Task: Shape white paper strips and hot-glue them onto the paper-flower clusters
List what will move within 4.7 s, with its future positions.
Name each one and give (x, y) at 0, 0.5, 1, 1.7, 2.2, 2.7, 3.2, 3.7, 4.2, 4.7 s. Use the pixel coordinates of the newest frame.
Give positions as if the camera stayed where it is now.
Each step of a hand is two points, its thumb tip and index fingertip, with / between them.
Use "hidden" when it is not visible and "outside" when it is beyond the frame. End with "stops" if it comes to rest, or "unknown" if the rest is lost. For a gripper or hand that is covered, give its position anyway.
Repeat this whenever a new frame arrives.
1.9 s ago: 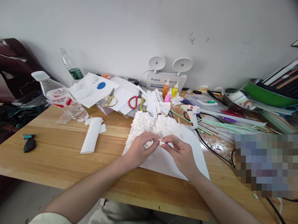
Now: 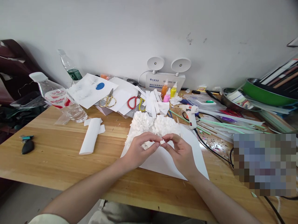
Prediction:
small folded white paper strip: (162, 142) (162, 143) (162, 145) (162, 145) (161, 142) (148, 129) (146, 125) (151, 130) (151, 132) (152, 132)
white hot glue gun: (190, 113) (190, 113) (190, 113) (190, 113) (190, 113) (190, 111) (206, 119) (185, 135) stops
left hand: (160, 143)/(163, 143) (163, 147)/(161, 141) (162, 152)/(163, 145) (162, 152)/(162, 145) (159, 145)/(161, 142) (148, 131)/(148, 128) (145, 128)/(146, 125) (150, 131)/(150, 129) (152, 133)/(152, 130) (151, 134)/(151, 131)
right hand: (163, 143)/(162, 139) (162, 143)/(163, 143) (166, 146)/(164, 143) (165, 145)/(160, 145) (169, 144)/(165, 143) (185, 115)/(190, 119) (191, 123)/(190, 125) (177, 144)/(180, 150) stops

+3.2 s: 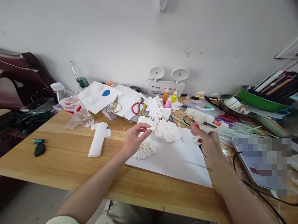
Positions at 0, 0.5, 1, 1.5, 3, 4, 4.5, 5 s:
small folded white paper strip: (152, 128) (156, 133) (156, 134) (157, 135) (156, 134) (156, 134) (156, 134) (153, 131)
white hot glue gun: (205, 123) (187, 137) (187, 137) (187, 137) (188, 138) (188, 138) (187, 137) (201, 119)
left hand: (151, 131)/(151, 128) (156, 134)/(155, 132) (157, 136)/(157, 133) (157, 136)/(156, 134) (156, 135)/(155, 132) (156, 135)/(155, 132) (156, 135)/(155, 132) (152, 132)/(152, 130)
right hand: (192, 126)/(191, 128) (180, 146)/(183, 152) (179, 147)/(181, 151) (180, 147)/(183, 150) (179, 149)/(184, 153) (179, 147)/(182, 151) (177, 145)/(179, 148) (192, 123)/(191, 123)

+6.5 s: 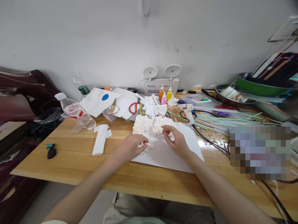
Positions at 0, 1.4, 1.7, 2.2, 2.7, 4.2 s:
right hand: (165, 134)/(162, 128) (168, 132)/(165, 127) (169, 133)/(165, 127) (169, 132)/(165, 127) (169, 132)/(165, 127) (190, 117)/(190, 117)

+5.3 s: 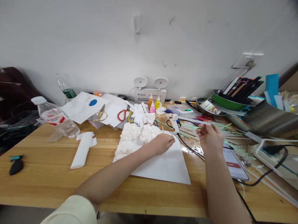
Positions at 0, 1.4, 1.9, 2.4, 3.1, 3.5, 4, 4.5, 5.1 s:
left hand: (175, 142)/(176, 143) (149, 146)/(152, 154) (113, 128)/(115, 131) (94, 132)/(93, 132) (100, 132)/(98, 134) (103, 126)/(107, 129) (106, 127)/(114, 134) (93, 132)/(96, 137) (98, 137)/(100, 140)
right hand: (205, 121)/(206, 124) (156, 147)/(157, 151) (156, 144)/(156, 148) (157, 142)/(157, 146) (157, 142)/(157, 145) (157, 142)/(157, 145) (124, 137)/(124, 133) (109, 136)/(109, 137) (111, 133)/(111, 134)

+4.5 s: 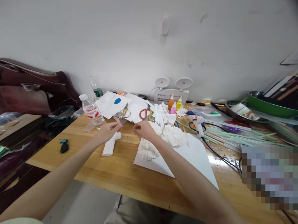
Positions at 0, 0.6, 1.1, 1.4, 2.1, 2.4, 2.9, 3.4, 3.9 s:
left hand: (123, 125)/(123, 129) (125, 130)/(126, 133) (150, 137)/(150, 139) (157, 137)/(154, 140) (154, 123)/(153, 127) (148, 118)/(146, 122) (130, 128)/(129, 128) (138, 130)/(136, 135) (139, 129)/(137, 131)
right hand: (133, 130)/(133, 131) (135, 128)/(136, 128) (172, 124)/(172, 126) (192, 131)/(192, 133) (200, 134)/(199, 135) (198, 135)/(197, 137) stops

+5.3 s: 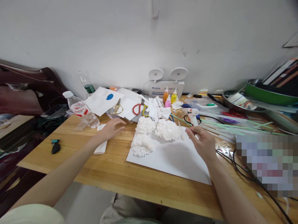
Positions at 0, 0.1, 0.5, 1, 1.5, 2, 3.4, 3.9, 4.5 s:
left hand: (125, 126)/(125, 126) (124, 124)/(122, 129) (119, 123)/(122, 126) (125, 125)/(125, 125) (127, 127)/(125, 116) (121, 126)/(126, 128) (136, 114)/(139, 120) (140, 126)/(144, 124) (142, 131)/(146, 126)
right hand: (187, 131)/(187, 133) (187, 131)/(188, 133) (187, 131)/(187, 133) (187, 131)/(187, 133) (186, 131)/(187, 134) (186, 131)/(187, 134) (184, 131)/(184, 136) (166, 118)/(166, 120) (155, 120)/(157, 122)

